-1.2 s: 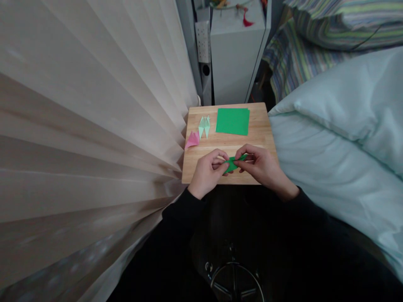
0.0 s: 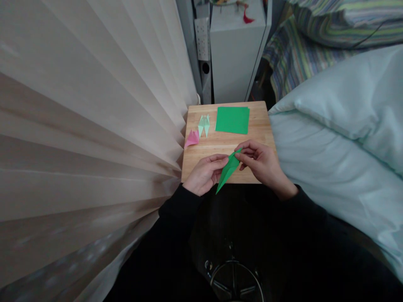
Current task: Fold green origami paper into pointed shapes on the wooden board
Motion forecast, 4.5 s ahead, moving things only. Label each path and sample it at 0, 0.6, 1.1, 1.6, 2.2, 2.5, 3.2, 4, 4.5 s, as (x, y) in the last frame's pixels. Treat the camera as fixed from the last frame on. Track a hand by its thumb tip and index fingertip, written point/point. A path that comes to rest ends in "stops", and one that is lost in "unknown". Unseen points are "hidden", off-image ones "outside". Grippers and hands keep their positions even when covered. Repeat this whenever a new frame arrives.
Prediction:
folded green origami paper: (230, 168) (238, 168) (228, 155) (232, 156) (233, 159) (229, 148) (234, 150) (231, 150) (229, 155)
left hand: (231, 160)/(229, 159) (235, 161)/(231, 157) (222, 153)/(209, 139) (227, 162)/(226, 156) (233, 167)/(229, 165) (225, 153)/(221, 154) (231, 156)/(224, 157) (224, 153)/(219, 155) (228, 157)/(222, 158)
right hand: (233, 154)/(236, 152) (232, 154)/(236, 154) (228, 166)/(231, 163) (237, 163)/(236, 164) (232, 166)/(235, 168) (241, 151)/(245, 147) (229, 161)/(235, 160) (236, 156)/(248, 144) (236, 162)/(238, 158)

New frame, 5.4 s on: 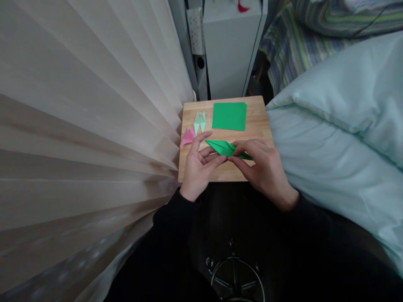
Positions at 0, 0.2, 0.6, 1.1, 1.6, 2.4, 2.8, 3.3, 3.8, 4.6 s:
folded green origami paper: (227, 149) (225, 148) (226, 155) (230, 167) (228, 169) (231, 166) (230, 171) (227, 172) (227, 165) (227, 162)
left hand: (229, 157)/(214, 136) (220, 149)/(210, 142) (224, 157)/(221, 155) (231, 165)/(227, 163) (232, 164)/(226, 161) (230, 165)/(231, 165) (233, 169)/(230, 168) (233, 164)/(227, 165) (231, 160)/(224, 161) (231, 157)/(219, 161)
right hand: (230, 158)/(233, 159) (225, 157)/(228, 161) (230, 155)/(235, 141) (227, 164)/(231, 164) (230, 165)/(231, 167) (228, 164)/(231, 166) (228, 167)/(230, 168) (230, 165)/(230, 169) (233, 156)/(238, 154) (226, 153)/(230, 155)

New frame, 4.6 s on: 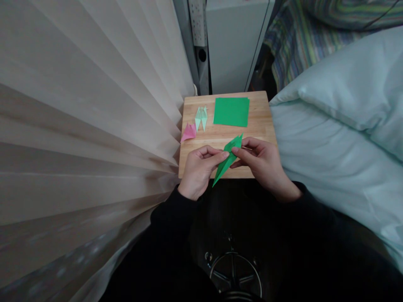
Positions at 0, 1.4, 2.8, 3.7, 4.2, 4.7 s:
folded green origami paper: (229, 158) (230, 163) (231, 165) stops
left hand: (234, 153)/(221, 157) (236, 158)/(226, 151) (237, 156)/(230, 152) (240, 155)/(235, 156) (239, 157)/(235, 158) (239, 160)/(235, 161)
right hand: (230, 149)/(233, 151) (229, 152)/(231, 156) (230, 149)/(236, 153) (232, 149)/(238, 151) (231, 151)/(236, 154) (238, 143)/(241, 147)

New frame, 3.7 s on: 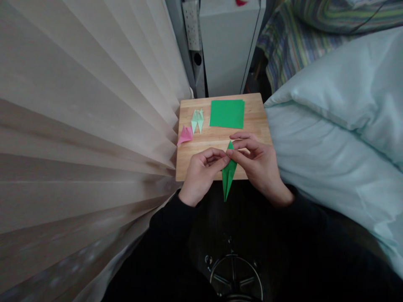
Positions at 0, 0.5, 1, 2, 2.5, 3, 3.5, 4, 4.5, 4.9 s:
folded green origami paper: (229, 169) (229, 169) (229, 169) (230, 157) (230, 158) (223, 151) (222, 152) (221, 157) (215, 166) (218, 164)
left hand: (234, 157)/(230, 158) (234, 159)/(230, 160) (234, 162)/(230, 163) (230, 155)/(226, 154) (231, 157)/(228, 159) (223, 151)/(220, 155) (215, 147)/(214, 147) (225, 154)/(220, 152) (226, 155)/(220, 157) (214, 148)/(212, 148)
right hand: (227, 151)/(233, 154) (226, 154)/(231, 156) (232, 145)/(235, 149) (230, 149)/(234, 152) (231, 148)/(235, 154) (238, 137)/(242, 140) (222, 155)/(233, 149) (221, 157)/(228, 156) (229, 156)/(226, 144) (227, 163)/(228, 159)

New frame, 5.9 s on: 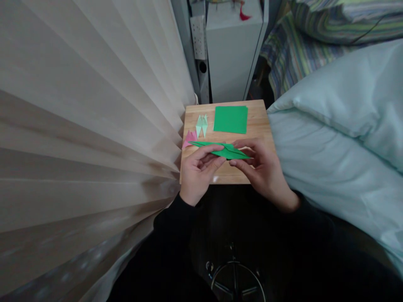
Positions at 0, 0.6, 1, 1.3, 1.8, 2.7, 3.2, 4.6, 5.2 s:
folded green origami paper: (225, 151) (224, 150) (225, 152) (226, 152) (227, 151) (225, 152) (225, 153) (230, 170) (223, 154)
left hand: (228, 159)/(223, 150) (228, 159)/(220, 151) (230, 159)/(224, 155) (231, 161)/(223, 154) (227, 157)/(225, 154) (227, 157)/(225, 158) (230, 160)/(226, 161) (226, 161)/(230, 161) (225, 156)/(211, 143)
right hand: (229, 164)/(235, 150) (233, 155)/(237, 157) (228, 166)/(235, 157) (229, 168)/(236, 158) (230, 164)/(234, 161) (230, 164)/(237, 163) (229, 164)/(240, 166) (240, 169)/(238, 165) (226, 164)/(232, 160)

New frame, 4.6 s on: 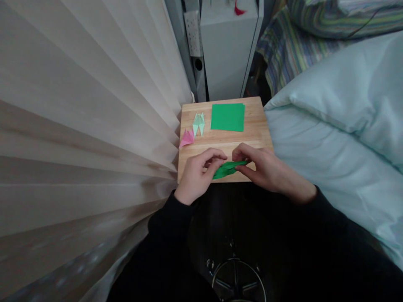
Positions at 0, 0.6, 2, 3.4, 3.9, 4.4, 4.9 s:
folded green origami paper: (227, 169) (219, 153) (223, 157) (221, 171) (219, 173) (219, 175) (222, 172)
left hand: (223, 160)/(227, 160) (222, 155)/(208, 142) (222, 157)/(220, 153) (227, 157)/(222, 157) (224, 155)/(220, 153) (220, 153)/(219, 154) (218, 154)/(218, 156)
right hand: (237, 167)/(235, 163) (223, 163)/(229, 158) (224, 155)/(227, 160) (216, 170)/(225, 172) (215, 171)/(223, 172) (214, 172)/(222, 174) (219, 171)/(224, 174)

